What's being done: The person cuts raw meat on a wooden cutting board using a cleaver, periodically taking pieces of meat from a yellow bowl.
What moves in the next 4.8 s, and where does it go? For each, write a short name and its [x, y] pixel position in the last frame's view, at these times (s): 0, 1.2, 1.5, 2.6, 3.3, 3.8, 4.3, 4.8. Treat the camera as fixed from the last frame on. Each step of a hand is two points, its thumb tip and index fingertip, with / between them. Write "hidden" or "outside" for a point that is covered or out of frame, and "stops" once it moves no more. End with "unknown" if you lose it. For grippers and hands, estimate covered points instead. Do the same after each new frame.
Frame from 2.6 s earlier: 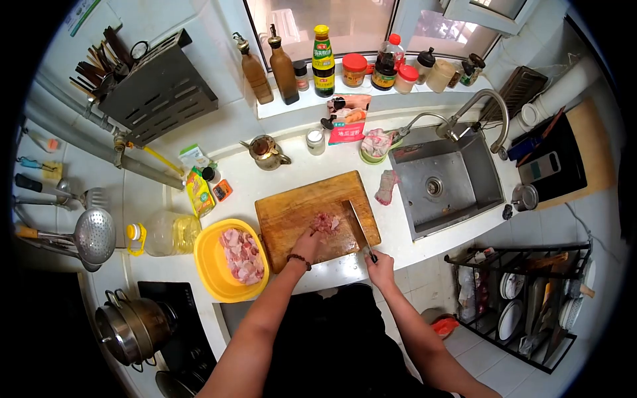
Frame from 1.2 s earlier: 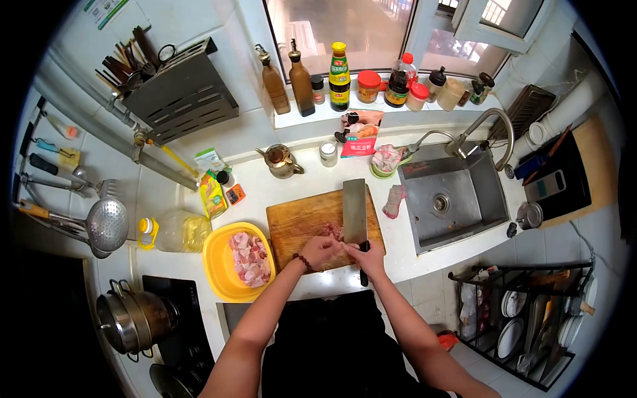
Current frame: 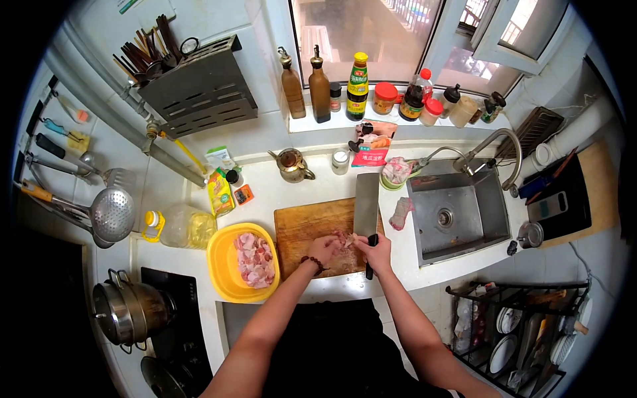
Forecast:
steel cleaver with black handle: [366, 211] [365, 232] [349, 238] [336, 249] [339, 250] [340, 251] [348, 249] [359, 247]
small piece of raw meat: [346, 240] [313, 257] [313, 258] [311, 259] [313, 258] [312, 258] [316, 256] [328, 248]
left hand: [339, 244]/[340, 245] [310, 256]/[309, 248] [315, 262]/[312, 257] [307, 263]/[305, 263] [311, 261]/[309, 256] [312, 261]/[309, 258] [313, 248]/[315, 250] [326, 243]/[325, 244]
right hand: [356, 240]/[362, 243] [362, 260]/[365, 264] [352, 271]/[355, 272] [342, 279]/[344, 277] [346, 280]/[348, 278] [347, 280]/[348, 279] [351, 279]/[354, 277] [361, 278]/[362, 276]

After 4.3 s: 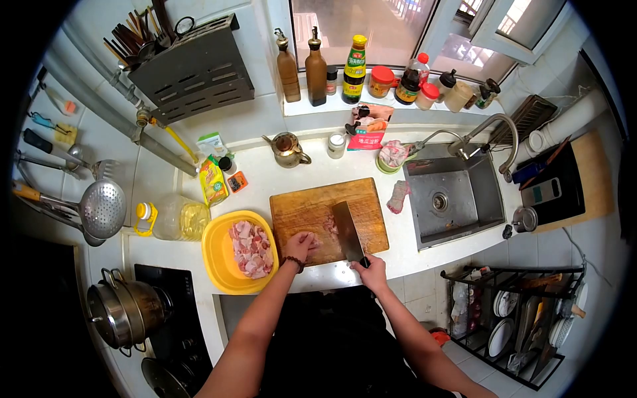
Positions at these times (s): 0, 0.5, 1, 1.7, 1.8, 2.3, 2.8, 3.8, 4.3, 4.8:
steel cleaver with black handle: [348, 233] [359, 231] [357, 213] [351, 201] [348, 199] [330, 212] [306, 234] [285, 242] [285, 240] [281, 238]
small piece of raw meat: [315, 242] [326, 233] [344, 241] [317, 239] [311, 241] [240, 252] hidden hidden hidden hidden
left hand: [311, 234]/[313, 236] [325, 228]/[324, 230] [341, 237]/[341, 238] [318, 237]/[320, 239] [312, 240]/[313, 241] [243, 251]/[243, 250] [250, 254]/[245, 244] [242, 241]/[242, 234] [240, 238]/[241, 230] [243, 244]/[238, 227]
right hand: [353, 264]/[355, 261] [362, 262]/[364, 261] [350, 245]/[357, 245] [344, 233]/[352, 233] [342, 229]/[350, 230] [334, 237]/[338, 243] [311, 263]/[313, 269] [286, 274]/[290, 278] [287, 272]/[290, 276] [284, 270]/[288, 273]

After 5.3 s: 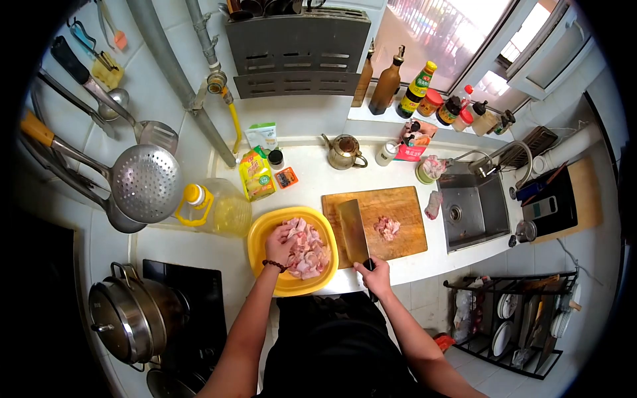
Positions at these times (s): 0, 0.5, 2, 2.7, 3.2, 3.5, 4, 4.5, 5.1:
steel cleaver with black handle: [353, 233] [357, 235] [354, 235] [375, 224] [393, 224] [389, 226] [373, 217] [364, 216] [363, 228]
pale pink piece of raw meat with skin: hidden hidden hidden [277, 236] [356, 231] [359, 229] [362, 230] [364, 230] [359, 233]
left hand: [296, 238]/[292, 228] [314, 263]/[317, 250] [275, 244]/[273, 240] [283, 235]/[283, 233] [361, 249]/[364, 240] [363, 241]/[362, 229] [361, 241]/[364, 234] [365, 237]/[365, 232] [361, 238]/[361, 235]
right hand: [357, 264]/[358, 269] [359, 265]/[362, 270] [359, 266]/[361, 271] [380, 255]/[381, 260] [398, 251]/[398, 255] [398, 251]/[397, 254] [384, 240]/[382, 231] [378, 241]/[375, 231] [375, 253]/[373, 242]

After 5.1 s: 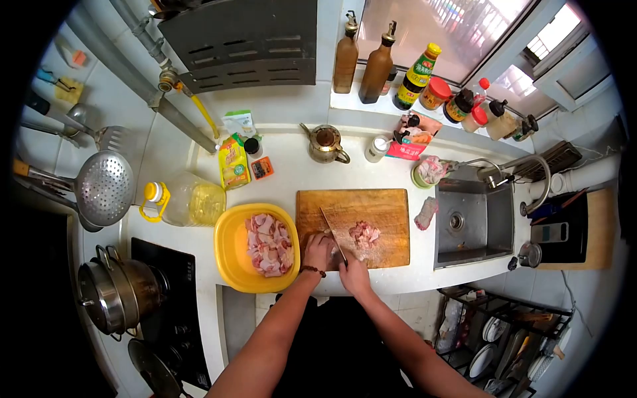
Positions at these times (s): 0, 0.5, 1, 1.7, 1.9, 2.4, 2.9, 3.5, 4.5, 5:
steel cleaver with black handle: [332, 234] [332, 231] [331, 228] [331, 229] [330, 228] [328, 225] [325, 220] [331, 234] [328, 222] [345, 233]
right hand: [342, 264]/[342, 251] [343, 260]/[342, 249] [342, 257]/[340, 245] [343, 255]/[341, 248] [342, 254]/[339, 247] [340, 253]/[339, 247] [338, 249]/[338, 246] [343, 261]/[344, 258] [341, 252]/[343, 251] [354, 259]/[356, 260]

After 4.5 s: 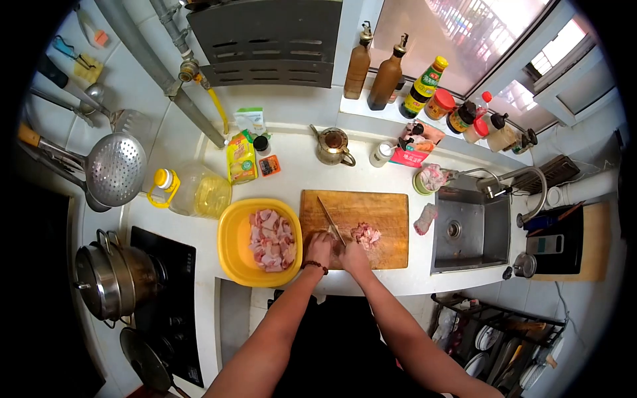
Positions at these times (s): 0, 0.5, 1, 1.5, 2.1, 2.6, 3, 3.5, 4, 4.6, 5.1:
steel cleaver with black handle: [331, 221] [347, 232] [363, 231] [386, 238] [386, 232] [391, 232] [383, 231] [379, 231] [369, 235] [354, 236] [348, 235]
pale pink piece of raw meat with skin: [330, 232] [330, 236] [337, 225] [352, 229] [360, 226] [346, 233] [336, 239] [339, 238] [339, 246] [332, 244] [338, 248]
left hand: [332, 244]/[332, 241] [333, 244]/[332, 243] [338, 237]/[337, 229] [351, 231]/[351, 229] [364, 224]/[362, 224] [352, 231]/[356, 225] [334, 252]/[333, 234] [337, 242]/[336, 234] [339, 256]/[339, 245] [335, 247]/[330, 246] [341, 246]/[334, 246]
right hand: [342, 250]/[344, 251] [354, 258]/[356, 259] [366, 257]/[367, 255] [382, 265]/[381, 268] [384, 258]/[382, 258] [388, 260]/[386, 261] [383, 258]/[382, 259] [378, 260]/[378, 262] [371, 261]/[372, 265] [357, 261]/[359, 266] [349, 261]/[357, 255]

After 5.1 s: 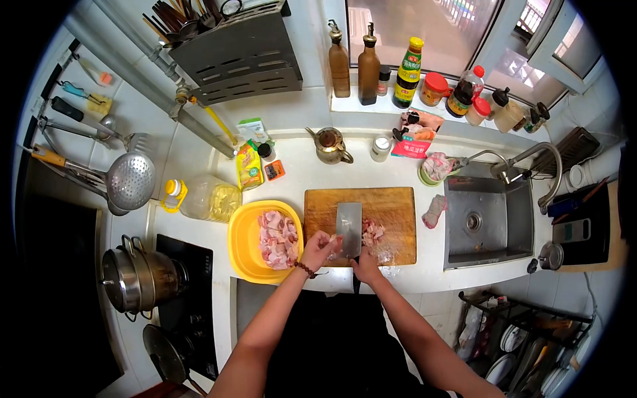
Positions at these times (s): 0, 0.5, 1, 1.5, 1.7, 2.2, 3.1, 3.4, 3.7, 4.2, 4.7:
steel cleaver with black handle: [348, 232] [348, 230] [348, 230] [348, 230] [348, 230] [348, 230] [348, 230] [348, 230] [348, 230] [346, 236] [357, 222]
pale pink piece of raw meat with skin: [333, 244] [342, 247] [351, 250] [351, 254] [350, 253] [350, 246] [343, 246] [339, 246] [330, 244] [325, 221] [338, 234]
left hand: [336, 241]/[329, 242] [344, 248]/[336, 246] [345, 244]/[351, 239] [351, 242]/[350, 250] [344, 237]/[344, 246] [339, 232]/[340, 231] [348, 254]/[349, 242] [339, 253]/[339, 249] [330, 244]/[328, 242] [325, 227]/[323, 221] [336, 252]/[334, 245]
right hand: [352, 257]/[360, 252] [342, 260]/[347, 237] [352, 250]/[357, 238] [353, 253]/[351, 249] [356, 248]/[352, 244] [364, 239]/[357, 237] [351, 247]/[353, 241] [344, 247]/[347, 241] [352, 253]/[361, 250] [354, 265]/[363, 260] [374, 257]/[381, 254]

